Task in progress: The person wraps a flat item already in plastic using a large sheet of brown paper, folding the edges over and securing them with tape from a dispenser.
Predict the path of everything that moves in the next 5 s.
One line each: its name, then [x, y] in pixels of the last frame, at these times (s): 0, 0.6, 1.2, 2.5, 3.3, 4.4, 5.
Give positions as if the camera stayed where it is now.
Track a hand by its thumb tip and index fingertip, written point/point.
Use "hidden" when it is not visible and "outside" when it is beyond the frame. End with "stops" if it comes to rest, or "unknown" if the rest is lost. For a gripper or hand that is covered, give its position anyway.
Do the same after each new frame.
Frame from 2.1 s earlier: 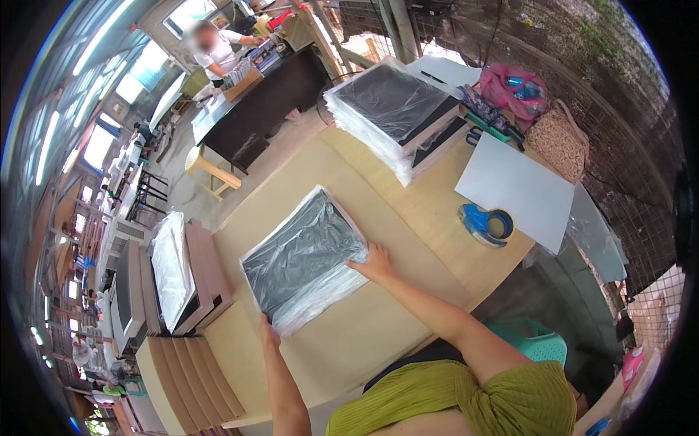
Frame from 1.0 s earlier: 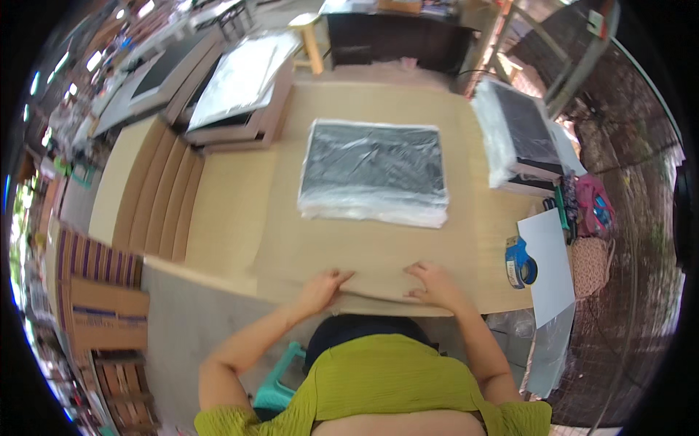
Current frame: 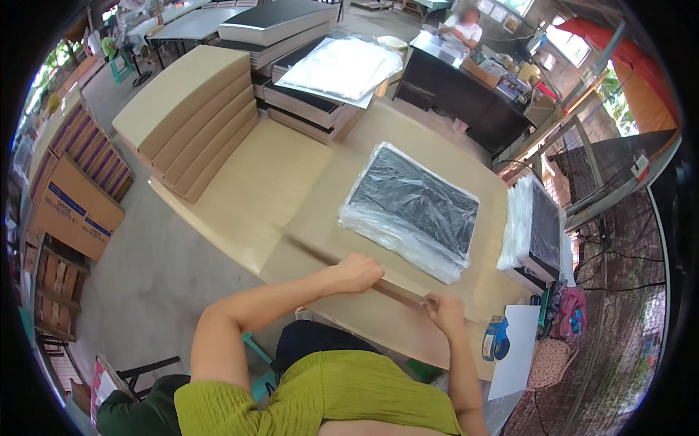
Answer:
large brown wrapping paper sheet: [399, 221] [397, 237] [391, 247] [378, 251] [399, 238] [399, 245] [397, 252]
left hand: [371, 283]/[371, 278] [360, 309]/[361, 304] [403, 240]/[415, 226] [402, 293]/[405, 269] [403, 281]/[396, 248] [399, 274]/[390, 247] [385, 268]/[386, 242]
right hand: [427, 306]/[425, 301] [417, 331]/[406, 321] [438, 258]/[444, 254] [423, 173]/[429, 165] [408, 252]/[404, 244] [406, 253]/[407, 253] [402, 267]/[399, 261]

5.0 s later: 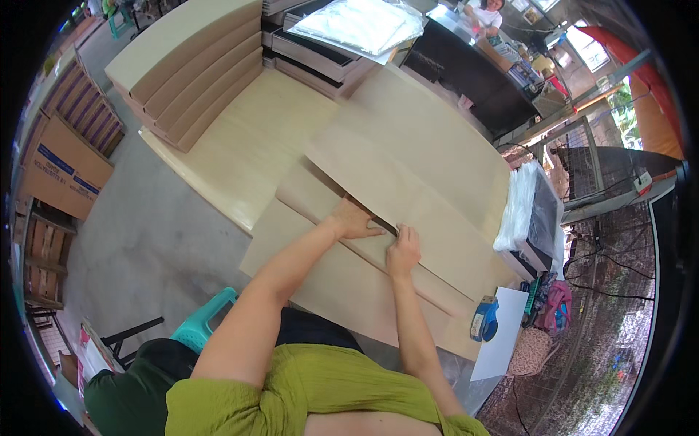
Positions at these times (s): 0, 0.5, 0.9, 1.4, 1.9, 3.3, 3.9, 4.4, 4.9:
large brown wrapping paper sheet: [395, 216] [397, 214] [399, 215] [393, 218] [391, 219] [393, 224] [380, 208] [381, 212] [392, 213]
left hand: [383, 232]/[386, 204] [318, 185]/[303, 158] [393, 256]/[374, 217] [395, 248]/[375, 215] [323, 224]/[316, 183] [326, 222]/[351, 198] [343, 220]/[361, 201] [334, 224]/[359, 199] [331, 239]/[355, 190]
right hand: [400, 232]/[398, 226] [402, 238]/[400, 229] [409, 221]/[409, 223] [403, 226]/[403, 225] [370, 260]/[390, 229] [476, 215]/[471, 205] [381, 157]/[381, 145] [467, 239]/[474, 225] [401, 241]/[397, 223]

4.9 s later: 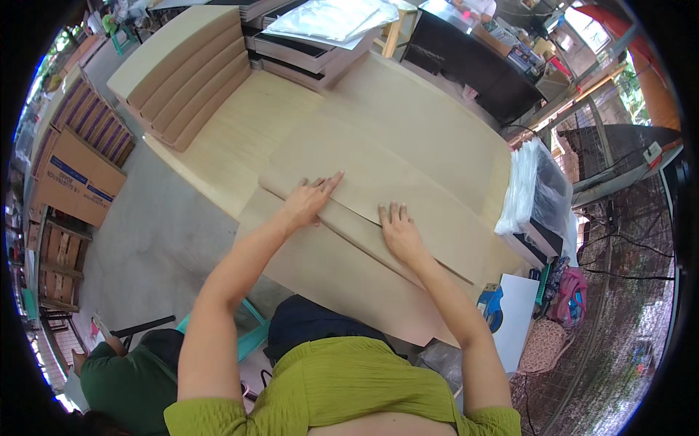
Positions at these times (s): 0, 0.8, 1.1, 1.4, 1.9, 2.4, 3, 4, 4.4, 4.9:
large brown wrapping paper sheet: [377, 196] [381, 202] [384, 205] [375, 203] [375, 203] [382, 208] [389, 212] [366, 192] [372, 198] [378, 215]
blue tape dispenser: [490, 308] [490, 308] [490, 308] [490, 308] [490, 308] [490, 308] [492, 308] [327, 198] [354, 217] [450, 284]
left hand: [317, 224]/[337, 175] [385, 240]/[358, 202] [390, 230]/[372, 199] [385, 232]/[372, 204] [321, 196]/[309, 188] [317, 221]/[331, 190] [315, 219]/[330, 188] [321, 226]/[313, 163] [318, 222]/[320, 167] [316, 217]/[342, 194]
right hand: [389, 225]/[384, 207] [392, 205]/[392, 207] [398, 203]/[398, 202] [393, 209]/[393, 210] [368, 243]/[383, 215] [360, 248]/[375, 217] [473, 316]/[502, 304] [345, 211]/[331, 186] [370, 227]/[358, 204] [456, 291]/[448, 274]

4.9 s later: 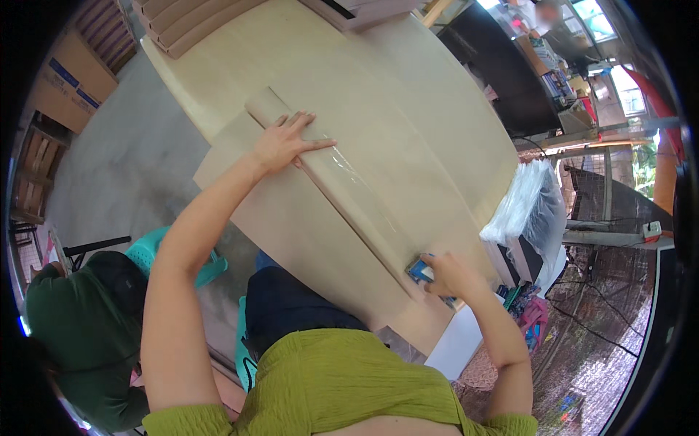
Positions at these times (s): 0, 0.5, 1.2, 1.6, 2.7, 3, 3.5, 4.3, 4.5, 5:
large brown wrapping paper sheet: [369, 177] [370, 173] [371, 166] [366, 158] [365, 173] [375, 175] [399, 171] [402, 173] [405, 175] [399, 173]
blue tape dispenser: [428, 277] [439, 304] [352, 149] [328, 108] [449, 317] stops
left hand: [299, 160]/[336, 142] [303, 160]/[340, 139] [300, 170]/[317, 104] [301, 170]/[302, 96] [402, 118]/[398, 105] [373, 119]/[348, 116] [353, 315]/[369, 289] [359, 256]/[360, 241] [372, 268]/[374, 256] [392, 216]/[415, 200]
right hand: [429, 284]/[425, 264] [435, 305]/[430, 291] [346, 175]/[365, 137] [317, 137]/[339, 98] [369, 233]/[353, 227] [418, 212]/[414, 211] [429, 229]/[443, 202] [401, 246]/[414, 207] [397, 240]/[423, 208] [390, 250]/[424, 243]

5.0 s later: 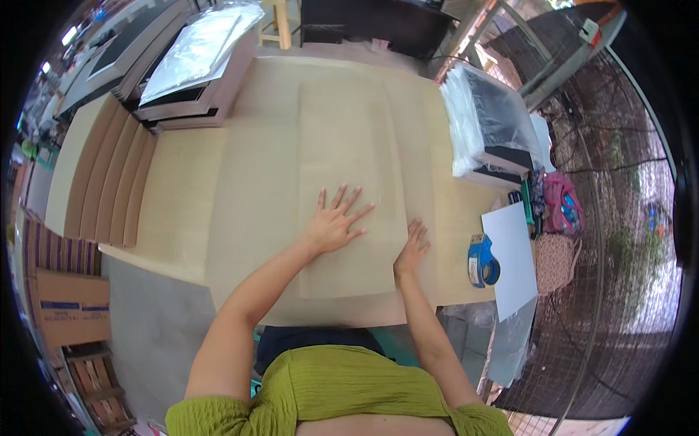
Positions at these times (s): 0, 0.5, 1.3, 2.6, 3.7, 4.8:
right hand: [396, 247]/[416, 221] [313, 310]/[314, 294] [381, 257]/[378, 249] [379, 267]/[386, 263] [374, 289]/[365, 285] [360, 283]/[377, 276]

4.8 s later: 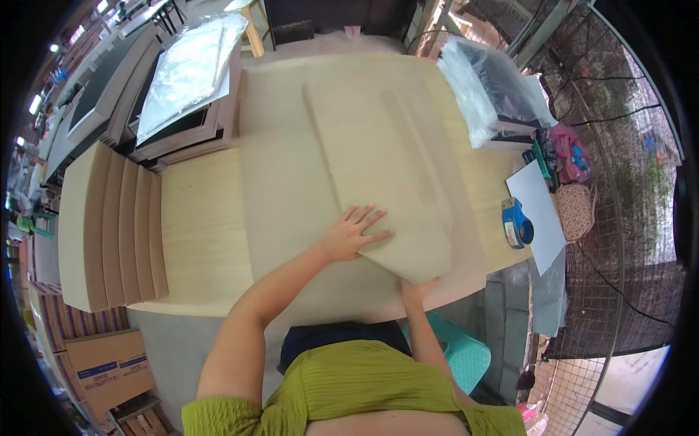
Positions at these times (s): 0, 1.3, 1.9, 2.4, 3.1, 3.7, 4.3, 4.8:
left hand: [360, 255]/[394, 233] [361, 254]/[386, 231] [371, 248]/[387, 231] [361, 248]/[389, 233] [398, 242]/[386, 198] [392, 244]/[383, 199] [396, 248]/[383, 198] [397, 250]/[384, 198]
right hand: [404, 270]/[419, 259] [374, 300]/[400, 265] [371, 249]/[366, 253] [436, 269]/[433, 273] [412, 228]/[402, 190] [410, 237]/[391, 195] [425, 246]/[426, 234] [424, 251]/[423, 239]

